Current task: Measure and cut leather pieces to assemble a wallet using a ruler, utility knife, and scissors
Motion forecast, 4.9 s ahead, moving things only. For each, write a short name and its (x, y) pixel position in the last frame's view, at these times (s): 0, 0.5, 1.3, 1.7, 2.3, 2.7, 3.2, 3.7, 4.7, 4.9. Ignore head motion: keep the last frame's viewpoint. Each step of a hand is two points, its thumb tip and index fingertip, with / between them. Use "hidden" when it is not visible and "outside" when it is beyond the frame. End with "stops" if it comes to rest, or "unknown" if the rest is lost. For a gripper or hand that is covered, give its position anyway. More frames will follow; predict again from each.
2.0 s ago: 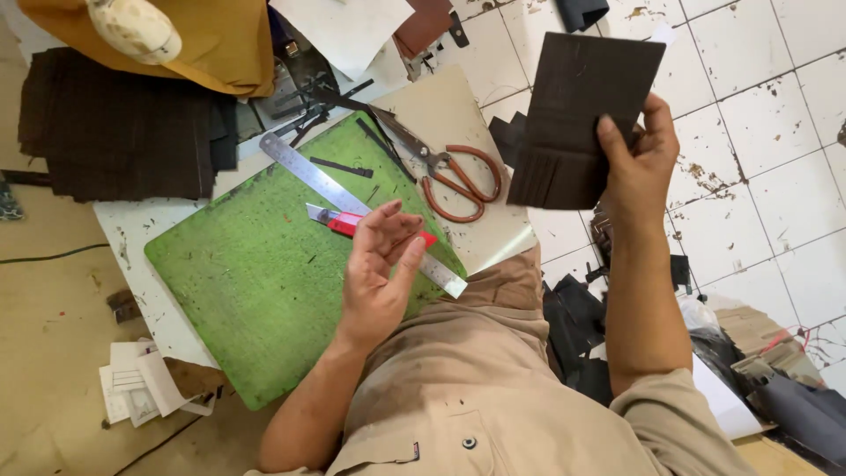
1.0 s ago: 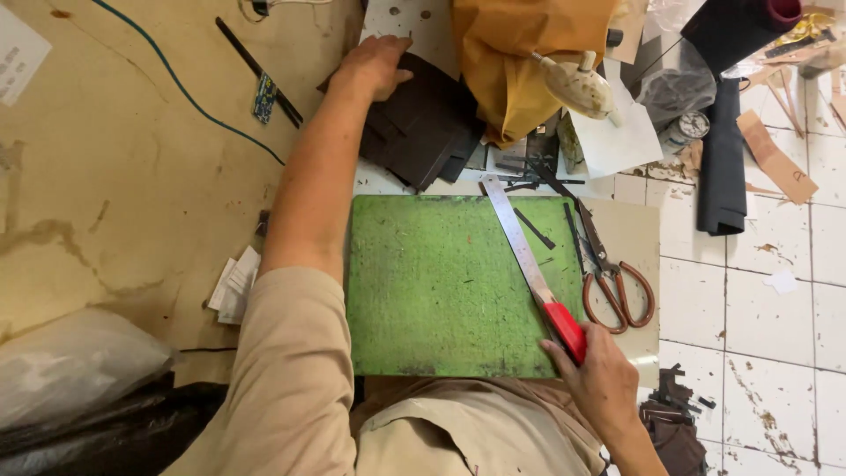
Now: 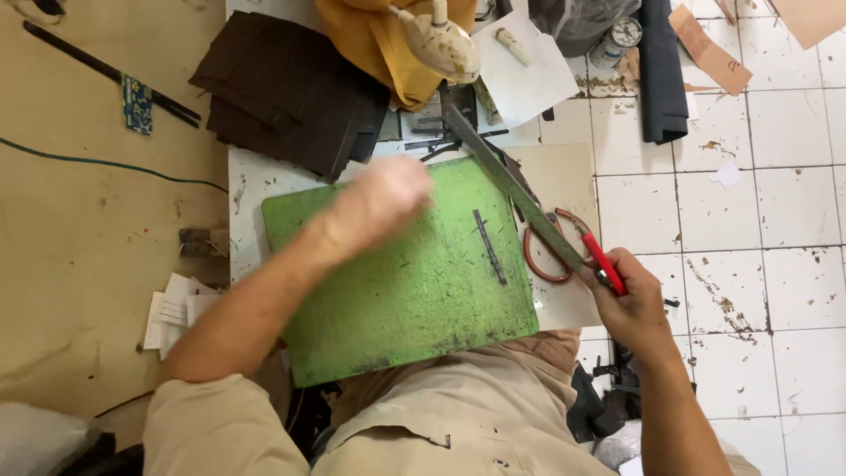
dark brown wallet panel with card slots: hidden hidden hidden hidden (307, 200) (399, 279) (396, 281) stops
steel ruler: (524, 200) (557, 202) (514, 264) (518, 257) (499, 262) (489, 260) (449, 273) (452, 271) (449, 266) (448, 265)
red utility knife: (600, 259) (642, 283) (582, 330) (563, 337) (555, 355) (531, 358) (494, 375) (494, 373) (488, 368) (497, 363)
left hand: (414, 187)/(421, 180) (464, 130)/(466, 124) (292, 87)/(304, 44) (305, 85)/(304, 53) (275, 182)/(267, 163) (393, 251)/(396, 240) (451, 277)/(434, 235) (455, 283)/(435, 235) (465, 301)/(433, 231) (463, 299)/(432, 234)
right hand: (582, 272)/(589, 271) (598, 305)/(602, 298) (546, 359)/(558, 344) (539, 357)/(553, 339) (538, 364)/(546, 327) (511, 365)/(522, 326) (483, 379)/(486, 339) (485, 380)/(487, 338) (477, 374)/(481, 333) (488, 366)/(490, 330)

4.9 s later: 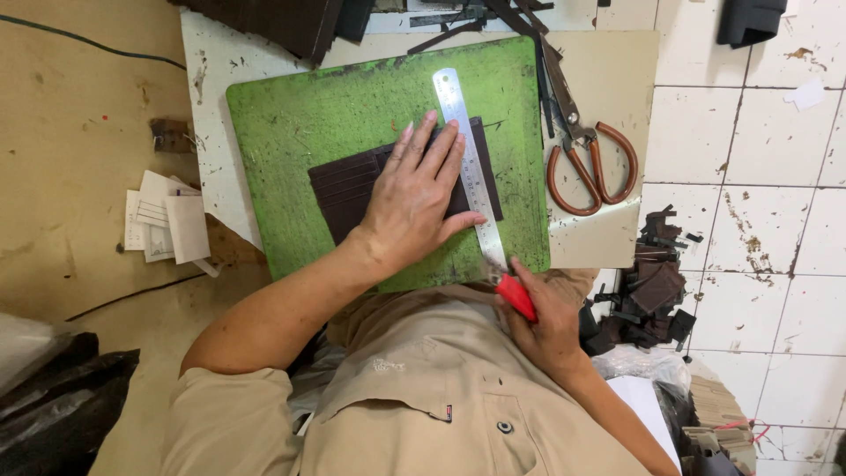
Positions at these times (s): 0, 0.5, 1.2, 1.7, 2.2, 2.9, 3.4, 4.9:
dark brown wallet panel with card slots: (404, 190) (404, 190) (404, 190) (404, 190) (404, 190) (404, 190) (404, 190) (401, 161)
steel ruler: (475, 181) (476, 205) (474, 202) (477, 207) (475, 204) (473, 211) (475, 203) (529, 159)
red utility knife: (514, 295) (491, 177) (484, 201) (532, 224) (477, 165) (525, 280) (508, 307) (464, 257)
straight dark leather offcut: hidden hidden hidden hidden hidden (483, 194) (485, 121) hidden
left hand: (488, 223)/(462, 141) (479, 220)/(459, 146) (474, 219)/(454, 147) (476, 218)/(454, 145) (474, 217)/(455, 146) (476, 160)/(458, 134) (474, 60)/(466, 60) (405, 121)/(376, 99)
right hand: (503, 296)/(513, 260) (490, 214)/(503, 163) (484, 242)/(484, 190) (526, 274)/(538, 220) (475, 203)/(475, 147) (508, 311)/(531, 273) (502, 319)/(515, 307) (471, 284)/(464, 235)

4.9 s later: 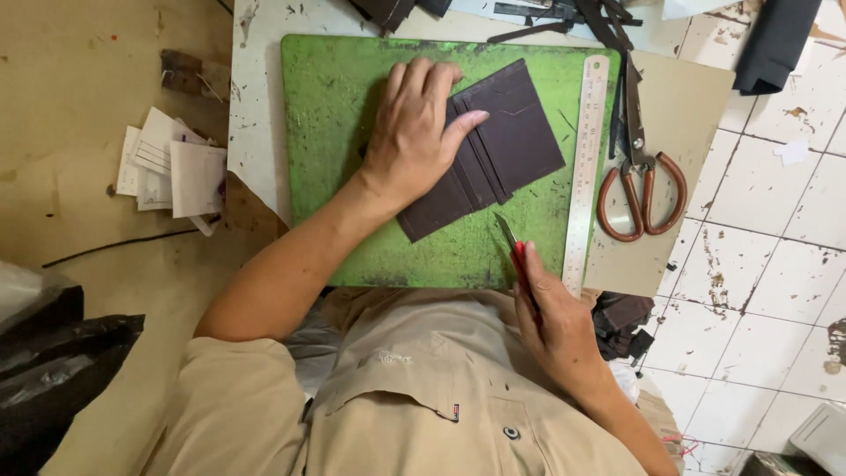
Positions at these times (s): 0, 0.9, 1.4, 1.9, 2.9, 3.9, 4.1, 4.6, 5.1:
dark brown wallet panel with card slots: (463, 149) (456, 143) (456, 143) (456, 143) (456, 143) (518, 166) (520, 187) (530, 191) (492, 188)
red utility knife: (521, 264) (507, 243) (504, 240) (521, 235) (515, 229) (654, 240) (664, 238) (683, 216) (646, 187)
left hand: (481, 108)/(456, 78) (491, 124)/(456, 83) (491, 118)/(455, 83) (489, 119)/(455, 84) (490, 118)/(454, 85) (519, 166)/(516, 139) (503, 201)/(505, 171) (507, 226)/(514, 189) (475, 214)/(491, 182)
right hand: (519, 292)/(529, 243) (513, 284)/(511, 225) (502, 292)/(506, 223) (525, 276)/(523, 221) (526, 285)/(521, 219) (586, 243)/(632, 244) (604, 227)/(653, 234) (603, 221)/(655, 213) (572, 217)/(615, 191)

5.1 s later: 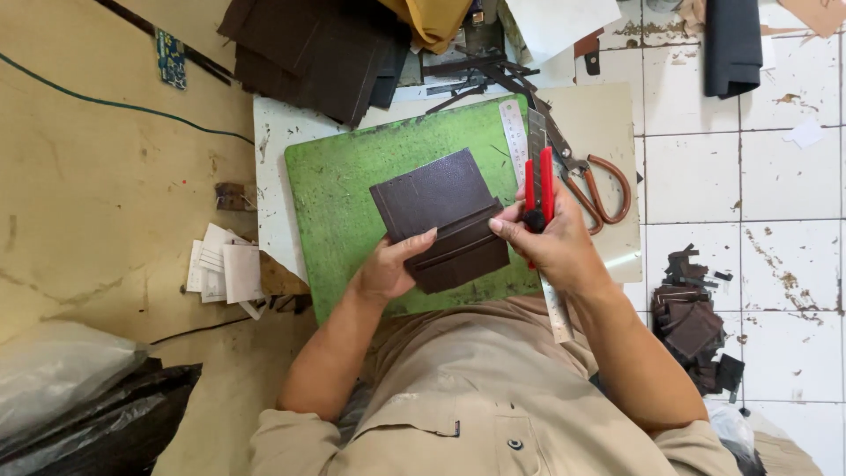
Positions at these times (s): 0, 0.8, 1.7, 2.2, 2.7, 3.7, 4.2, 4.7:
steel ruler: (535, 222) (535, 222) (535, 222) (539, 203) (476, 208) (468, 205) stops
red utility knife: (538, 185) (497, 154) (517, 166) (553, 320) (511, 318) (510, 315) stops
left hand: (433, 245)/(439, 217) (395, 184)/(360, 158) (468, 224)/(458, 178) (464, 221)/(451, 166) (471, 234)/(433, 152) (472, 233)/(445, 153) stops
right hand: (490, 223)/(518, 196) (469, 195)/(483, 168) (491, 202)/(514, 176) (534, 323)/(560, 282) (515, 328)/(515, 283) (510, 319)/(508, 277) (500, 316)/(507, 278) (506, 323)/(511, 277)

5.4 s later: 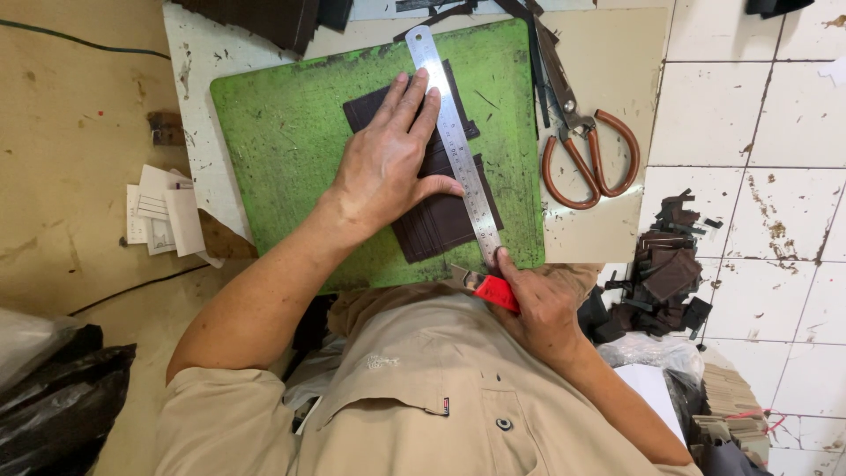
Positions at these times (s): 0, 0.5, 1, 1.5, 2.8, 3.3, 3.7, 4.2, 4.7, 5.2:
steel ruler: (459, 153) (460, 158) (460, 160) (457, 159) (454, 176) (452, 171) (455, 176) stops
red utility knife: (493, 291) (492, 290) (494, 292) (490, 289) (450, 115) (471, 192) (471, 143) (444, 113) (474, 193) (494, 213)
left hand: (460, 192)/(431, 90) (465, 197)/(437, 95) (465, 198)/(437, 97) (471, 196)/(434, 101) (462, 196)/(434, 107) (466, 189)/(429, 103) (465, 193)/(434, 106) (464, 192)/(435, 107) (466, 190)/(432, 104) (466, 197)/(431, 125)
right hand: (493, 292)/(505, 248) (493, 290)/(498, 251) (493, 292)/(499, 254) (495, 291)/(498, 251) (455, 154)/(454, 96) (479, 236)/(476, 182) (475, 186)/(475, 126) (449, 157)/(441, 98) (486, 237)/(484, 179) (496, 255)/(504, 201)

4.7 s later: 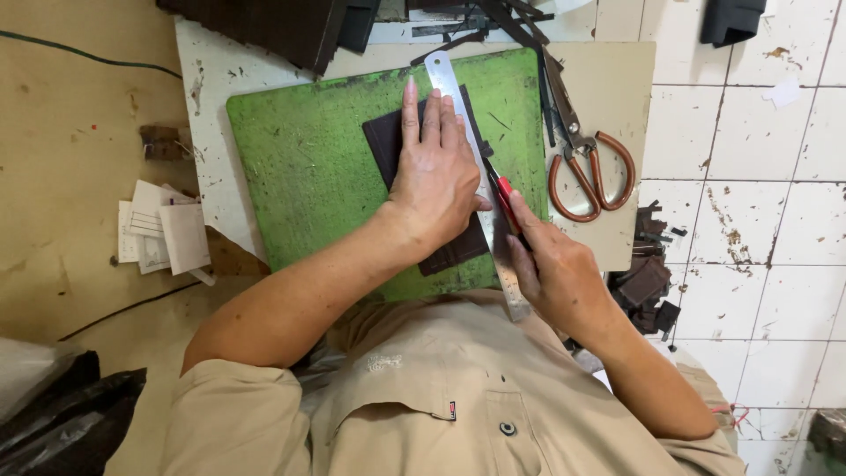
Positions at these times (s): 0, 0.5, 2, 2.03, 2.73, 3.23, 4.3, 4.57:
steel ruler: (478, 186) (480, 189) (475, 179) (474, 179) (475, 181) (483, 187) (590, 190) (558, 200)
red utility knife: (506, 202) (526, 222) (512, 213) (511, 212) (520, 253) (536, 287) (673, 323) (640, 325)
left hand: (486, 201)/(456, 119) (487, 207)/(454, 139) (489, 211)/(457, 131) (489, 212)/(457, 131) (490, 212)/(455, 132) (476, 217)/(477, 110) unknown
right hand: (516, 245)/(517, 190) (528, 261)/(538, 210) (518, 254)/(523, 202) (517, 252)/(521, 200) (529, 297)/(533, 243) (509, 301)/(541, 288) (595, 321)/(627, 320) (571, 324)/(597, 321)

